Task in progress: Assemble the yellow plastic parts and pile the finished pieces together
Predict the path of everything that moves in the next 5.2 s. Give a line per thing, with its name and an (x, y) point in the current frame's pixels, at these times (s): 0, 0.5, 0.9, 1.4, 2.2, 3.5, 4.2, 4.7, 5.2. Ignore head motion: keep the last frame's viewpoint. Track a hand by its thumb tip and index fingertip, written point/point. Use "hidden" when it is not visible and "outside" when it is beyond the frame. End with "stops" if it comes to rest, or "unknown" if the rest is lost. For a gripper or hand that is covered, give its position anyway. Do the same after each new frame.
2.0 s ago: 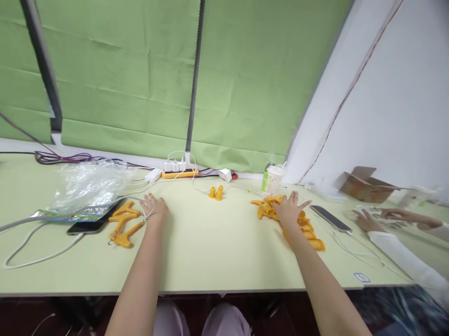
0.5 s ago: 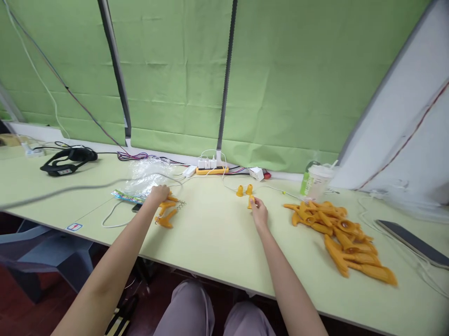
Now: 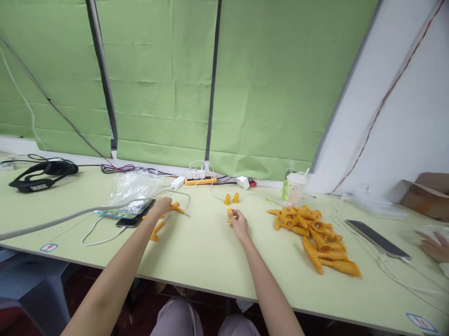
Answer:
yellow T-handle corkscrew: (175, 208) (216, 214) (223, 211) (203, 200) (216, 203) (218, 203) stops
yellow plastic sleeve: (230, 216) (230, 217) (253, 210) (235, 208) (242, 207) (235, 206) (237, 208) stops
left hand: (169, 209)/(171, 207) (214, 218)/(214, 212) (223, 215)/(225, 208) (203, 195)/(205, 198) (217, 198)/(219, 202) (220, 200)/(221, 203) (222, 201)/(223, 204) stops
right hand: (229, 211)/(229, 212) (228, 216)/(227, 215) (254, 206)/(256, 211) (236, 210)/(237, 206) (248, 205)/(251, 206) (236, 210)/(238, 205) (236, 212)/(240, 205) (239, 209)/(241, 207) (234, 212)/(236, 207)

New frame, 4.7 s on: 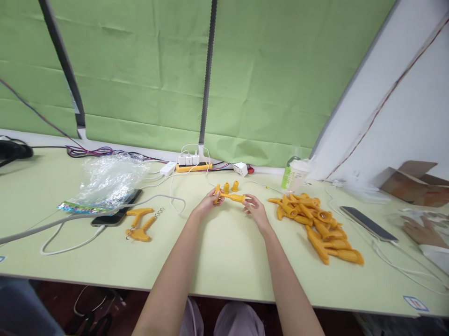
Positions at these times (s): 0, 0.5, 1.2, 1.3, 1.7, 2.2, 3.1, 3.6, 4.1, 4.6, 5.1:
right hand: (243, 200)/(243, 196) (239, 203)/(239, 197) (244, 197)/(240, 201) (243, 198)/(240, 201) (242, 197)/(240, 202) (240, 198)/(239, 202) (238, 199)/(237, 203) (237, 199)/(237, 202) (236, 206)/(239, 199) (237, 209)/(237, 200) (235, 206)/(237, 200)

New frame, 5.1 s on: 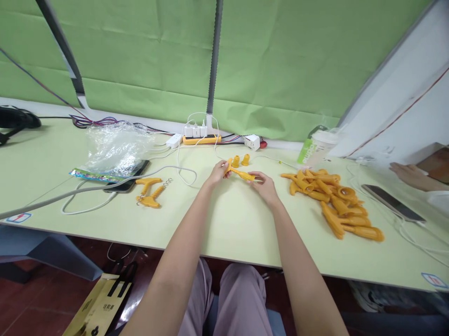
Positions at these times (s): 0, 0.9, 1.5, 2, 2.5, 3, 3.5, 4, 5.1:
yellow T-handle corkscrew: (230, 168) (248, 164) hidden hidden hidden hidden hidden hidden hidden
yellow T-handle corkscrew: (149, 200) (149, 200) (149, 200) (149, 200) (184, 182) (205, 159) (209, 162) (210, 164) (219, 165)
yellow plastic sleeve: (246, 176) (259, 174) hidden hidden hidden hidden hidden hidden hidden
yellow plastic sleeve: (246, 160) (246, 160) (246, 160) (246, 160) (246, 160) (246, 160) (259, 159) (239, 173) (244, 173)
left hand: (231, 161)/(229, 166) (231, 163)/(232, 165) (224, 168)/(226, 167) (176, 195)/(175, 183) (184, 188)/(189, 186) (202, 150)/(207, 157) (206, 151)/(210, 157) (210, 154)/(213, 160) (218, 157)/(219, 163)
right hand: (246, 180)/(248, 174) (259, 172)/(257, 171) (319, 162)/(313, 159) unknown

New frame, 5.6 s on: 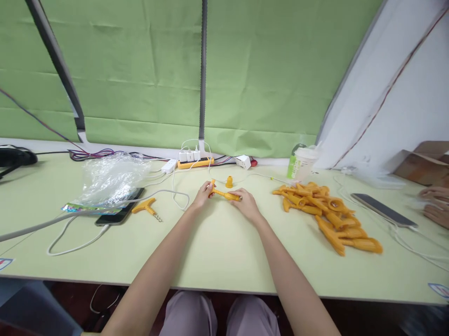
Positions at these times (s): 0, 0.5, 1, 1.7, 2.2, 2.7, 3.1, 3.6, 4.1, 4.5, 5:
yellow T-handle corkscrew: (214, 189) (210, 187) (212, 186) (211, 186) (212, 185) (212, 185) (211, 183) (211, 184) (211, 186) (211, 185) (283, 191)
yellow plastic sleeve: (232, 197) (229, 191) (230, 192) (228, 189) (229, 190) (230, 191) (229, 191) (229, 193) (228, 193) (228, 194) (298, 194)
left hand: (215, 181)/(215, 187) (211, 178)/(212, 184) (213, 179)/(213, 185) (212, 177)/(212, 183) (212, 178)/(213, 184) (219, 184)/(216, 183) (219, 184)/(214, 183) (220, 185)/(215, 185) (221, 188)/(215, 186) (221, 185)/(214, 184) (179, 188)/(176, 185)
right hand: (231, 201)/(228, 193) (230, 197)/(234, 186) (236, 186)/(233, 199) (233, 190)/(233, 187) (231, 193)/(231, 186) (236, 187)/(232, 195) (234, 188)/(232, 196) (234, 190)/(231, 195) (232, 190)/(229, 193) (232, 191)/(230, 195) (305, 186)/(293, 187)

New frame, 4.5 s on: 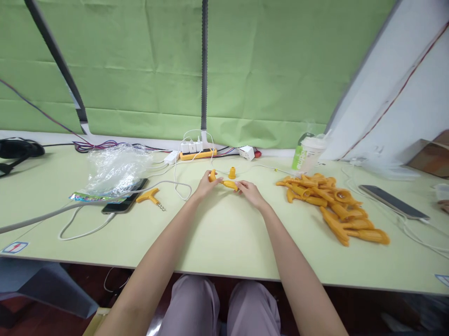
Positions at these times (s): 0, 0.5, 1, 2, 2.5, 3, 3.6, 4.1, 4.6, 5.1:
yellow T-handle corkscrew: (213, 176) (287, 182) hidden hidden hidden hidden hidden hidden hidden hidden
yellow T-handle corkscrew: (149, 195) (149, 195) (149, 195) (210, 176) (200, 174) (198, 174) (204, 176) (213, 179) stops
yellow plastic sleeve: (231, 185) (302, 185) hidden hidden hidden hidden hidden hidden hidden hidden
yellow plastic sleeve: (232, 173) (232, 173) (232, 173) (232, 173) (232, 173) (222, 178) (244, 182) (239, 181) (235, 182) (239, 181)
left hand: (223, 176)/(216, 175) (182, 179)/(178, 176) (175, 186)/(176, 182) (202, 172)/(199, 173) (203, 170)/(202, 176) (200, 168)/(198, 174) (206, 171)/(204, 175) (215, 173)/(213, 177) (218, 174)/(215, 175) (220, 175)/(218, 176)
right hand: (235, 182)/(232, 186) (311, 176)/(298, 178) (303, 181)/(290, 178) (223, 179)/(221, 177) (235, 173)/(242, 167) (223, 180)/(223, 176) (243, 183)/(245, 180) (239, 183)/(241, 179) (239, 182)/(237, 187) (244, 176)/(242, 178)

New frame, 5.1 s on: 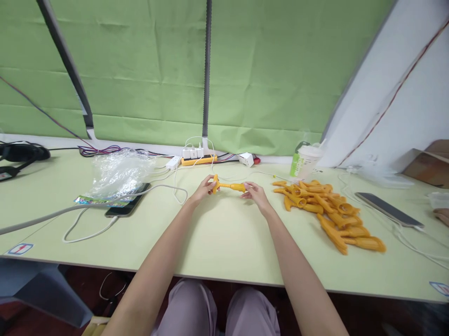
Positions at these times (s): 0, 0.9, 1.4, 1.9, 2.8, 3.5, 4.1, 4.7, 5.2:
yellow T-handle corkscrew: (217, 184) (215, 183) (216, 182) (214, 183) (226, 182) (222, 182) (220, 182) stops
right hand: (243, 182)/(241, 184) (240, 187)/(239, 181) (241, 187)/(239, 185) (236, 192)/(237, 187) (251, 179)/(245, 196) (241, 181)/(240, 187) (240, 182)/(239, 186) (239, 182)/(238, 187) (236, 185)/(235, 188)

